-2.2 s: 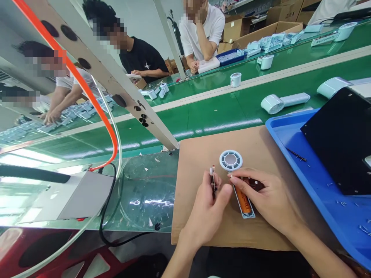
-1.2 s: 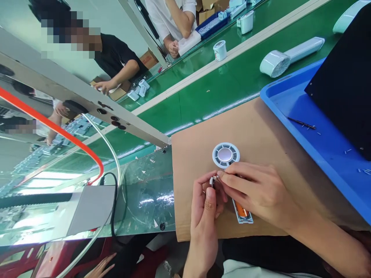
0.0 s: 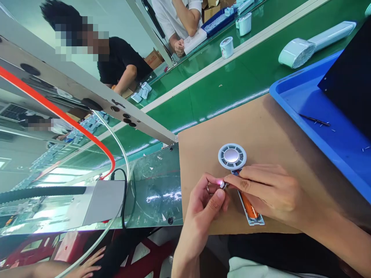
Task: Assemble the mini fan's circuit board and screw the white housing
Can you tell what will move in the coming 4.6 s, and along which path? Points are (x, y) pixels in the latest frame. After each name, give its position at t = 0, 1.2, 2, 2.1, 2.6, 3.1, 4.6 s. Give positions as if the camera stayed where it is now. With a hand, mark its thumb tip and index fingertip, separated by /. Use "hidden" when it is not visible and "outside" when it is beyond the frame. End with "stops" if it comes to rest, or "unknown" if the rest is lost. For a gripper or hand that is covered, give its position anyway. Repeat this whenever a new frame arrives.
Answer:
pale blue mini fan housing with orange battery: (241, 184) (231, 180) stops
narrow black circuit board: (221, 188) (215, 187) stops
left hand: (224, 186)/(222, 190) (215, 182)/(226, 170) (214, 179)/(230, 170) (215, 179)/(230, 172) (217, 182)/(228, 174) (215, 180)/(228, 173) (218, 184)/(227, 177)
right hand: (239, 180)/(229, 182) (253, 161)/(257, 154) (227, 174)/(230, 172) (228, 173)/(229, 172) (235, 173)/(229, 177) stops

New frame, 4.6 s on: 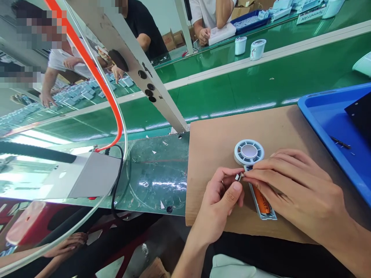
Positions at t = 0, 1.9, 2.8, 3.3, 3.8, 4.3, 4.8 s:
narrow black circuit board: (235, 182) (234, 195) (240, 197) stops
left hand: (243, 180)/(245, 176) (240, 176)/(240, 173) (247, 190)/(245, 179) (249, 189)/(246, 179) (248, 190)/(246, 180) (250, 191)/(246, 180) (251, 191)/(246, 180)

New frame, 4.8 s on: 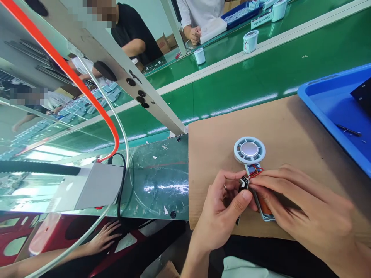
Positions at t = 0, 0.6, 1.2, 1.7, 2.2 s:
narrow black circuit board: (241, 199) (244, 193) (242, 193) (242, 187) (242, 191)
left hand: (252, 192)/(247, 180) (256, 196)/(251, 180) (251, 199)/(253, 180) (247, 192)/(250, 178) (248, 198)/(249, 181)
right hand: (261, 181)/(256, 185) (265, 181)/(259, 186) (271, 188)/(259, 192) (264, 185)/(255, 189) (262, 194)/(257, 189)

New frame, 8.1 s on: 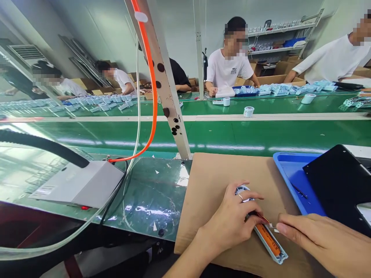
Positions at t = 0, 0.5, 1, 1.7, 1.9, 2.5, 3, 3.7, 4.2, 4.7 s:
pale blue mini fan housing with orange battery: (260, 225) (261, 225) (257, 219) (251, 209) (251, 211) (248, 206) (249, 206) (253, 211) stops
narrow black circuit board: (250, 216) hidden hidden hidden (267, 215) (264, 212) (267, 212) (274, 216) (275, 222) (262, 217)
left hand: (262, 217)/(264, 224) (258, 220)/(259, 227) (249, 217)/(253, 217) (241, 205)/(248, 197) (245, 211)/(250, 199) (240, 203)/(255, 201) (240, 206)/(250, 201) (240, 210)/(252, 210) (243, 211)/(243, 188) (248, 210)/(244, 185)

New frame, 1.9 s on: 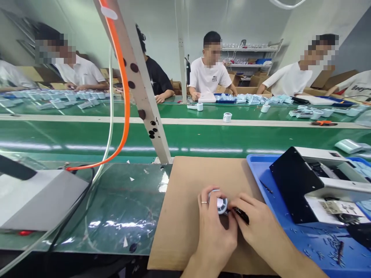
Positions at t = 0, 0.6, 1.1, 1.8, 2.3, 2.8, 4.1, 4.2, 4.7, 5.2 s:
narrow black circuit board: (241, 214) (239, 212) (241, 211) (247, 215) (247, 220) (236, 217) (233, 232) (234, 232) stops
left hand: (222, 214)/(226, 200) (217, 206)/(231, 202) (217, 209)/(227, 203) (217, 213)/(228, 212) (220, 213)/(220, 190) (225, 211)/(221, 188) (228, 211)/(220, 188) (228, 213)/(220, 187) (229, 217)/(223, 187) (226, 215)/(222, 186)
right hand: (238, 208)/(227, 210) (234, 215)/(227, 206) (237, 218)/(233, 200) (239, 212)/(237, 215) (238, 213)/(238, 217) (238, 219)/(234, 218) (236, 223)/(241, 239) (236, 223)/(242, 240) (239, 226)/(230, 222) (234, 233)/(229, 223)

